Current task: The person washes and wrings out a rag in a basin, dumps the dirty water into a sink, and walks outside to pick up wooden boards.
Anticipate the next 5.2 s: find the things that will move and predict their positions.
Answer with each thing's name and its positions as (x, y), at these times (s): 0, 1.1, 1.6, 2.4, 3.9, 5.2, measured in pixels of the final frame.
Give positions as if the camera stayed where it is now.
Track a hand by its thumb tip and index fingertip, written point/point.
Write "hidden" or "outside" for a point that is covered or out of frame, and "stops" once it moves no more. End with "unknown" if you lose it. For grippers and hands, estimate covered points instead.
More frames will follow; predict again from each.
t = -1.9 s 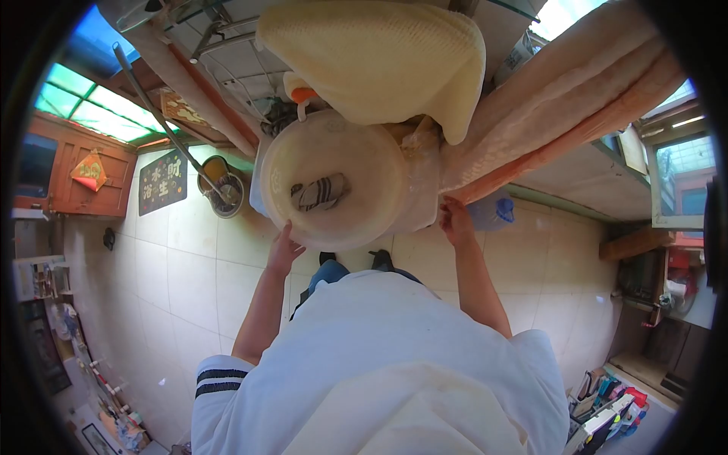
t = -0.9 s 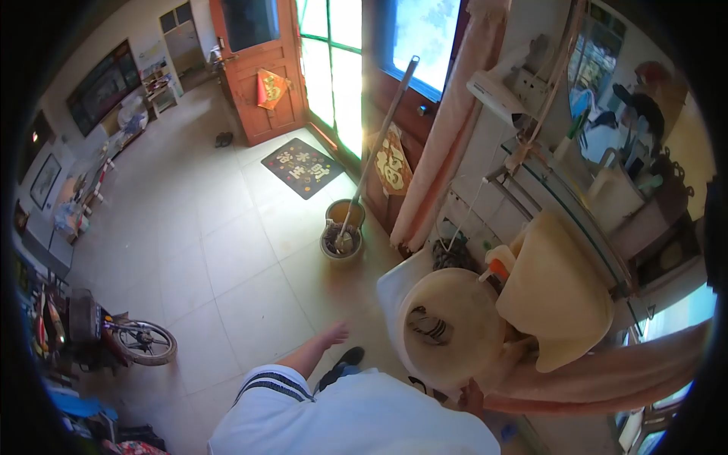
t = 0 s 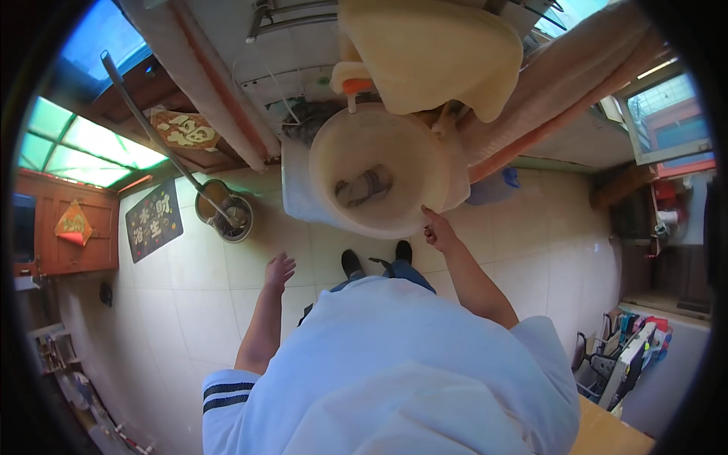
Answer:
left hand: (284, 253)/(288, 255) (328, 217)/(331, 224) (306, 196)/(309, 201) (347, 84)/(348, 79) (383, 79)/(364, 79) (383, 83)/(355, 79)
right hand: (423, 208)/(425, 215) (405, 219)/(405, 221) (406, 219)/(408, 221) (408, 218)/(407, 221) (411, 216)/(409, 227) (408, 220)/(406, 227)

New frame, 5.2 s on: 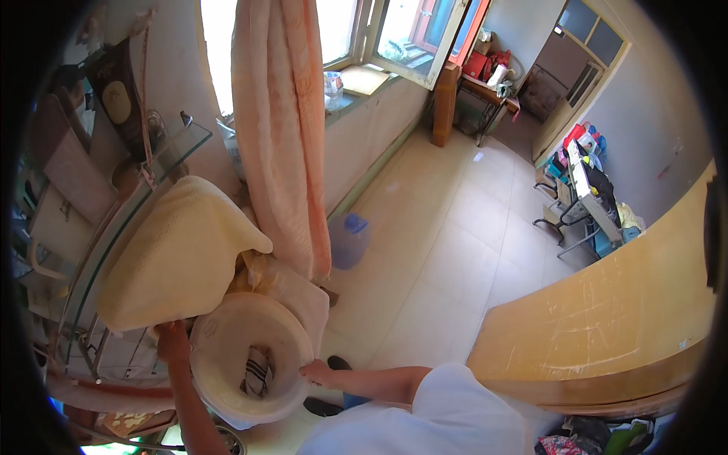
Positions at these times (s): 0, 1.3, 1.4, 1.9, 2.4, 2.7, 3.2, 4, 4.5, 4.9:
left hand: (177, 317)/(163, 329) (178, 324)/(163, 336) (178, 323)/(162, 334) (178, 326)/(163, 334) (177, 328)/(163, 331) (177, 325)/(160, 332) (175, 316)/(161, 333) (178, 322)/(161, 333) (178, 328)/(163, 335) (178, 347)/(163, 340)

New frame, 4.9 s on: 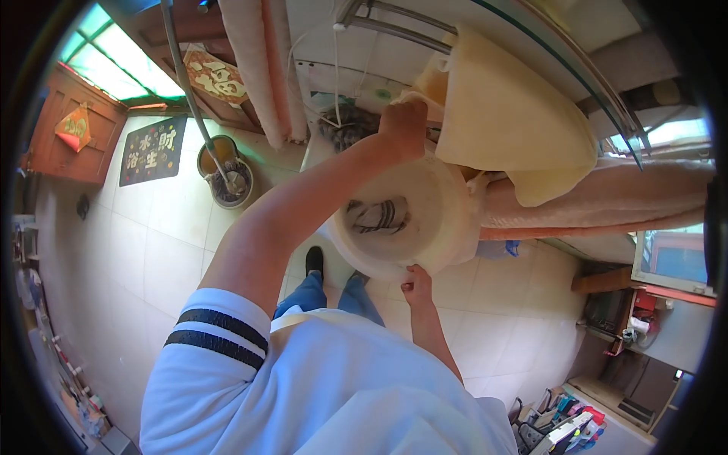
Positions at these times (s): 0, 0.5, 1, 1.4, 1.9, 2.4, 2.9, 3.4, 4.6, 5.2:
translucent white plastic basin: (398, 214) (397, 207) (399, 208) (395, 207) (375, 197) (340, 193) (336, 189) (336, 189) hidden hidden
blue plaid cloth: (350, 126) (350, 126) (355, 125) (333, 136) (309, 135) (275, 134) (228, 168) (185, 232) (50, 135) hidden
green mesh screen door: (93, 66) (93, 66) (93, 66) (93, 66) (93, 66) (93, 66) (93, 66) (93, 66) (93, 66) (92, 41)
left hand: (417, 135)/(413, 112) (331, 151)/(318, 130) (345, 141)/(323, 123) (317, 145)/(336, 148) (288, 144)/(302, 142) (260, 140)/(273, 140) (217, 174)/(232, 172) (188, 245)/(193, 235) (64, 204)/(63, 202) (55, 150)/(56, 151)
right hand: (411, 267)/(412, 269) (411, 267)/(413, 271) (411, 267)/(413, 271) (410, 268)/(413, 272) (399, 262)/(403, 263) (360, 255)/(362, 254) (379, 265)/(369, 273) (276, 233)/(271, 233) (61, 120)/(60, 125) unknown

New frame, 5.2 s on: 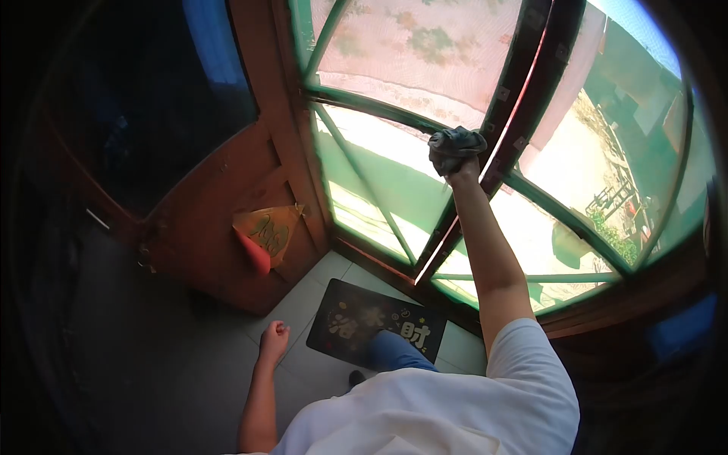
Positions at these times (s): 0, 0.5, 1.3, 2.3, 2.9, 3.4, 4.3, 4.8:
blue plaid cloth: (456, 149) (446, 109) (507, 162) (566, 176) (574, 141) (567, 137) (557, 133) (554, 116)
green mesh screen door: (400, 119) (384, 116) (391, 70) hidden hidden hidden hidden hidden
pink floral sheet: (421, 57) (421, 57) (421, 57) (513, 87) (493, 84) (489, 66) hidden hidden
left hand: (290, 330)/(283, 325) (341, 201)/(338, 200) (460, 146)/(460, 148) (522, 103)/(520, 109) (487, 96)/(488, 97) (509, 109)/(510, 111) stops
right hand: (463, 138)/(464, 141) (456, 105)/(447, 103) (516, 164)/(512, 163) (572, 180)/(571, 177) (577, 140)/(574, 139) (569, 137)/(568, 135) (559, 134)/(559, 132) (555, 117)/(555, 115)

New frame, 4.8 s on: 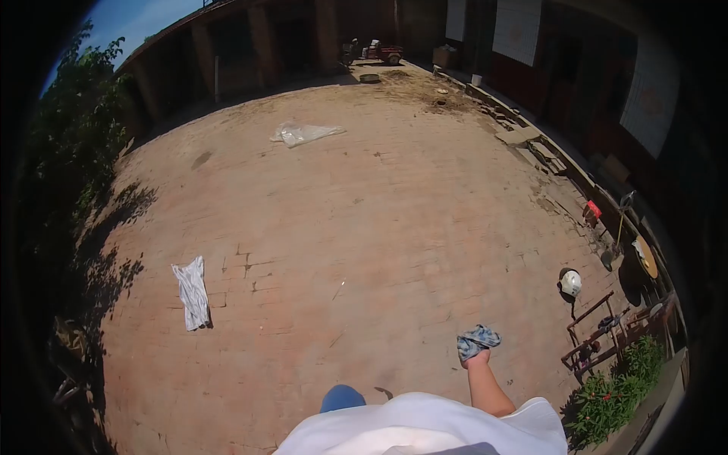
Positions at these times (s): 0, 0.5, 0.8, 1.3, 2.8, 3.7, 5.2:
blue plaid cloth: (478, 342) (469, 228) (449, 175) (428, 105) (418, 80) (413, 71) (420, 60)
left hand: (278, 423)/(279, 427) (305, 190)/(306, 193) (344, 139)/(344, 142) (330, 139)/(331, 143) (380, 71)/(380, 72) (389, 56)/(389, 57) (393, 59)/(393, 59)
right hand: (484, 337)/(483, 331) (472, 225)/(470, 219) (450, 170)/(452, 168) (431, 105)/(430, 102) (421, 80)/(420, 78) (415, 72)/(414, 70) (422, 59)/(421, 60)

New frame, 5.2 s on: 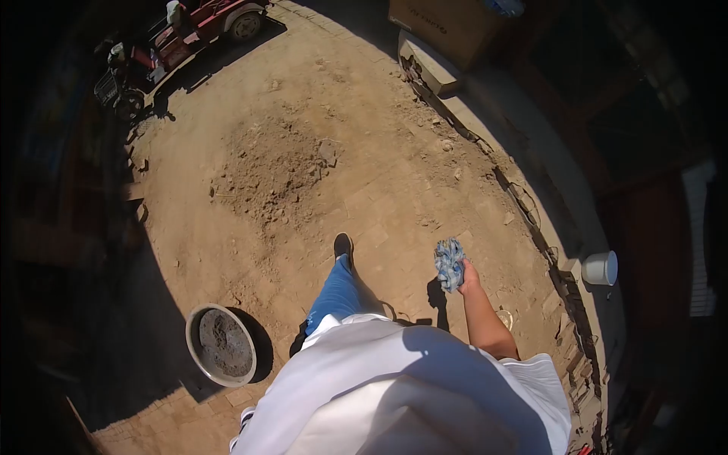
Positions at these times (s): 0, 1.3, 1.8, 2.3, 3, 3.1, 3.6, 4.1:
blue plaid cloth: (449, 264) outside outside outside outside outside outside outside
left hand: (269, 387)/(274, 390) (278, 7)/(279, 9) outside outside outside outside outside outside
right hand: (462, 260)/(453, 258) outside outside outside outside outside outside outside

